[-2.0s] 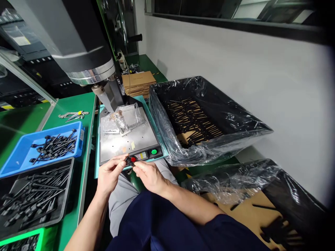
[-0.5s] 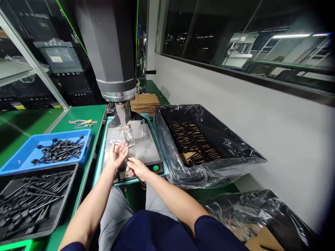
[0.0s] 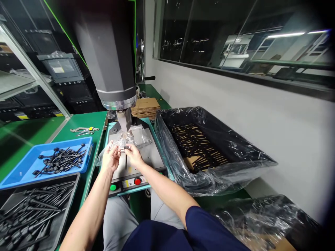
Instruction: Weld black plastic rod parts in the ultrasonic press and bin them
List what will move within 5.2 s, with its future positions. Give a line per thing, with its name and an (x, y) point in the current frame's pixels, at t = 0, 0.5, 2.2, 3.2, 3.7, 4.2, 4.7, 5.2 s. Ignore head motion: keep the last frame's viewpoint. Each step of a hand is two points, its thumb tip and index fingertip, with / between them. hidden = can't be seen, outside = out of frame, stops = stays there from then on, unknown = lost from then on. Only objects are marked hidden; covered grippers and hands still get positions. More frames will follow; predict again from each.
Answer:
clear plastic film: (125, 143) (122, 137) (115, 132) (126, 140) stops
black plastic rod with head: (126, 158) (129, 142) stops
left hand: (118, 146)/(113, 141) (116, 143)/(109, 137) (110, 139)/(110, 139) (112, 143)/(115, 144) (120, 161)/(123, 162) (112, 186)/(103, 180) (113, 188)/(103, 180) (111, 186)/(102, 180)
right hand: (126, 150)/(125, 146) (128, 135)/(128, 132) (147, 131)/(145, 130) (147, 138)/(144, 140) (150, 152)/(150, 154) (161, 174)/(164, 163) stops

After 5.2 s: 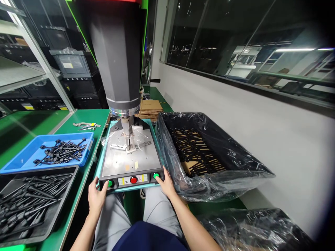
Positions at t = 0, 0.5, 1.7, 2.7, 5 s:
black plastic rod with head: (129, 142) (129, 142) (127, 143) hidden (159, 161)
left hand: (107, 181)/(99, 175) (131, 152)/(122, 141) (125, 144)/(119, 129) (73, 183)/(72, 182) (64, 210)/(64, 199)
right hand: (158, 177)/(162, 166) (139, 168)/(138, 166) (128, 142)/(128, 138) (125, 170)/(125, 162) (166, 164)/(162, 162)

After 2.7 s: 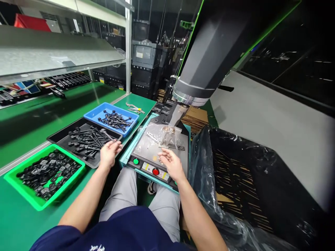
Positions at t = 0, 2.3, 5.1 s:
left hand: (120, 143)/(118, 143) (115, 158)/(113, 150) unknown
right hand: (160, 156)/(161, 150) (202, 176)/(196, 171) unknown

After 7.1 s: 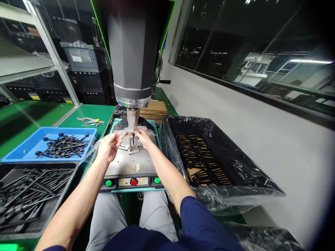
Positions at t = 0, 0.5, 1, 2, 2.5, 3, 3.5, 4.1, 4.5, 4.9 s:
clear plastic film: (107, 143) (111, 146) (130, 146) (132, 147) (133, 146) (133, 146) (133, 146) (133, 146) (133, 146) (128, 148)
left hand: (116, 134)/(116, 135) (119, 141)/(118, 142) (121, 154)/(120, 157) (119, 160)/(119, 160) (120, 163)/(119, 162) (108, 185)/(98, 181) (108, 184)/(102, 180) (126, 175)/(125, 174) (126, 158)/(125, 158) (124, 155)/(117, 147)
right hand: (133, 132)/(132, 130) (136, 137)/(137, 132) (151, 138)/(152, 140) (150, 155)/(152, 155) (146, 162)/(148, 160) (159, 181)/(165, 174) (158, 181)/(164, 172) (158, 180)/(161, 173) (140, 164)/(139, 158) (136, 142)/(138, 134)

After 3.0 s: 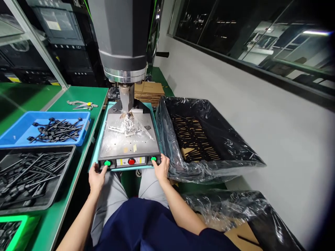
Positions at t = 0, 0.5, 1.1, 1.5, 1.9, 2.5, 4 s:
left hand: (107, 166)/(97, 163) (107, 165)/(101, 162) (123, 156)/(123, 155) (123, 141)/(121, 140) (119, 137)/(112, 130) (116, 129)/(107, 124) (84, 201)/(83, 196)
right hand: (155, 160)/(161, 154) (155, 160)/(160, 152) (154, 159)/(157, 153) (137, 146)/(135, 141) (131, 125)/(133, 116) (131, 118)/(133, 116) (116, 167)/(117, 165)

